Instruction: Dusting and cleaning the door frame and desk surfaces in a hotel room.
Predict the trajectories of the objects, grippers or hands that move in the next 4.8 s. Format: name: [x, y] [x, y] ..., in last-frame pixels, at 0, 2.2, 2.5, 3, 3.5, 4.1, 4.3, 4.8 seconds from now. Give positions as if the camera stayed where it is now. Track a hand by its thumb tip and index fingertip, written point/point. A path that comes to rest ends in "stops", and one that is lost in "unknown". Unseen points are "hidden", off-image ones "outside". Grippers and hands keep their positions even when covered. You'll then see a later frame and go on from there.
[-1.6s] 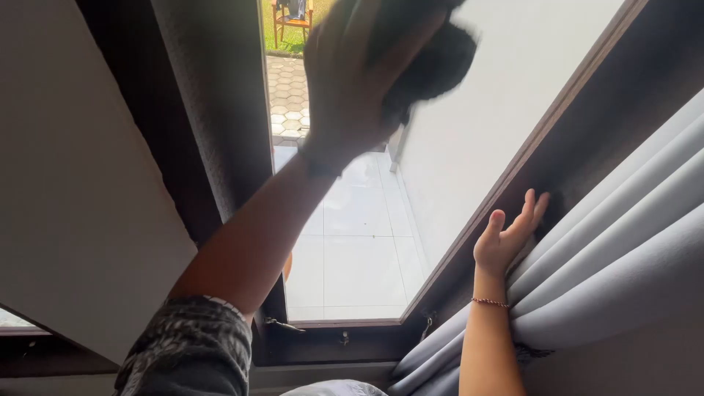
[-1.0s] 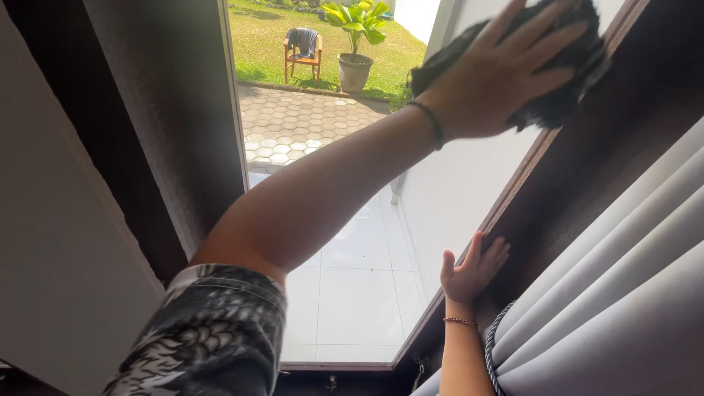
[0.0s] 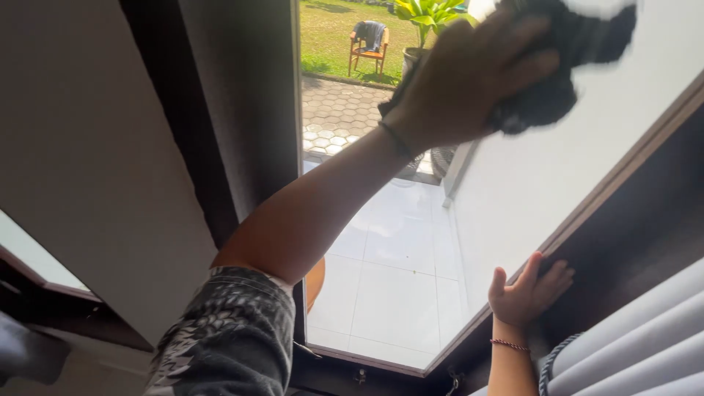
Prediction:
black plaid cloth: [539, 66] [581, 78] [461, 266] [562, 173] [417, 319] [563, 252] [513, 186] [535, 136]
left hand: [513, 107]/[548, 62] [576, 87]/[578, 66] [478, 286]/[518, 284] [574, 182]/[630, 164] [411, 339]/[417, 311] [333, 292]/[303, 246] [319, 291]/[290, 245] [317, 297]/[291, 246]
right hand: [497, 268]/[538, 253] [492, 282]/[553, 278] [484, 277]/[545, 267] [474, 292]/[548, 267] [433, 361]/[462, 312] [538, 263]/[623, 277] [455, 199]/[540, 189] [491, 112]/[571, 81]

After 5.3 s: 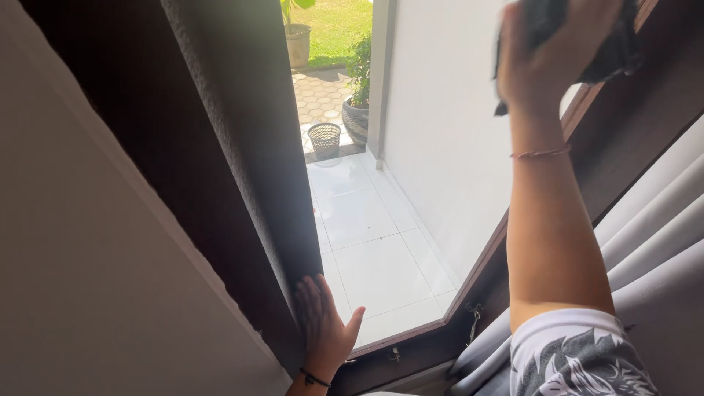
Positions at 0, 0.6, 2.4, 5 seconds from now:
black plaid cloth: [572, 38] [586, 46] hidden [545, 82]
right hand: [504, 35]/outside [560, 8]/outside unknown

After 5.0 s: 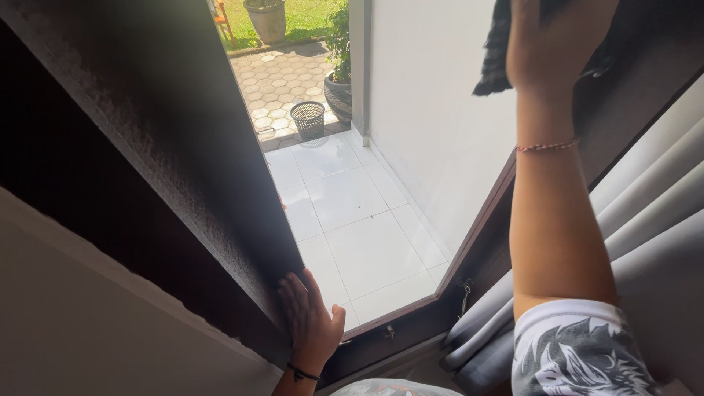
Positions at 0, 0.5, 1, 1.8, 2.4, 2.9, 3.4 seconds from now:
black plaid cloth: [517, 44] [414, 263] [429, 159] [375, 233] [373, 179] [412, 137] [359, 271]
right hand: [508, 14]/outside [394, 271]/[423, 250] [392, 170]/[429, 142] [334, 252]/[342, 237] [334, 192]/[348, 163] [376, 138]/[411, 100] [337, 294]/[336, 288]

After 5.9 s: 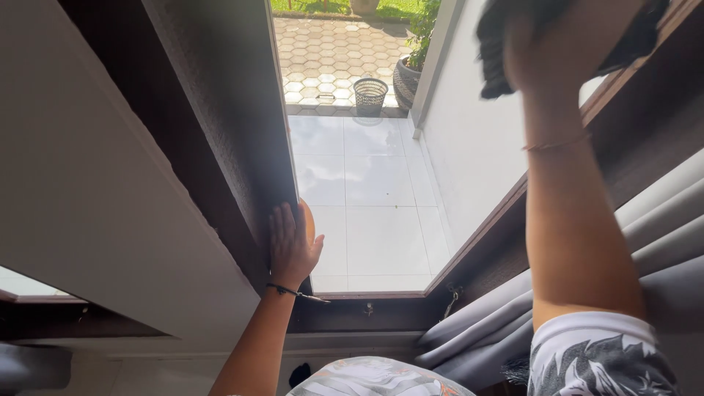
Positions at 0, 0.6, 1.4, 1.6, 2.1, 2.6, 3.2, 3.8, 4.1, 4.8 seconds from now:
black plaid cloth: hidden [405, 217] [360, 245] [433, 124] [293, 269] [200, 366] outside outside outside outside
left hand: [323, 238]/[298, 204] [300, 242]/[293, 204] [308, 245]/[294, 206] [311, 242]/[294, 204] [325, 309]/[327, 282] outside outside outside outside unknown

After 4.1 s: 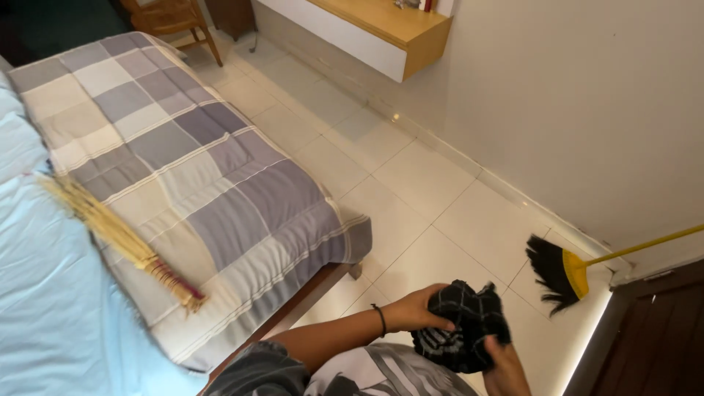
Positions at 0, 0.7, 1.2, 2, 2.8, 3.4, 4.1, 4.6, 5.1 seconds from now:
black plaid cloth: [462, 327] [460, 173] [426, 97] [404, 23] [359, 3] [375, 6] outside outside outside
left hand: [451, 319]/[452, 288] [425, 163]/[418, 161] [354, 116]/[353, 120] [333, 69]/[331, 78] [326, 45]/[325, 50] outside outside outside outside
right hand: [492, 333]/[486, 314] [467, 171]/[464, 169] [431, 94]/[437, 91] [390, 35]/[393, 17] [347, 3]/outside [364, 12]/[368, 2] outside outside outside

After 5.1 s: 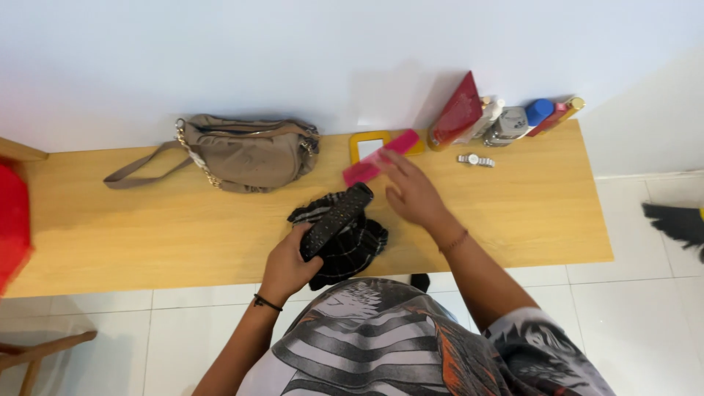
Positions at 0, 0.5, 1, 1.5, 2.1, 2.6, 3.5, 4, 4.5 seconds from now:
black remote control: [336, 221] [473, 230] [565, 173] [528, 162] [519, 155] [530, 154] stops
silver wristwatch: [475, 161] [475, 161] [478, 163] [460, 158] stops
left hand: [318, 257]/[312, 226] [444, 244]/[441, 212] [471, 172]/[473, 150] [456, 168]/[454, 155] [452, 167]/[448, 158] [456, 155]/[429, 131] [454, 145]/[436, 118] stops
right hand: [388, 193]/[374, 162] [491, 240]/[483, 213] [575, 190]/[581, 163] [537, 177]/[539, 150] [525, 170]/[529, 144] [557, 135]/[572, 118] [536, 133]/[545, 132] [540, 135]/[552, 132] [541, 136]/[551, 129]

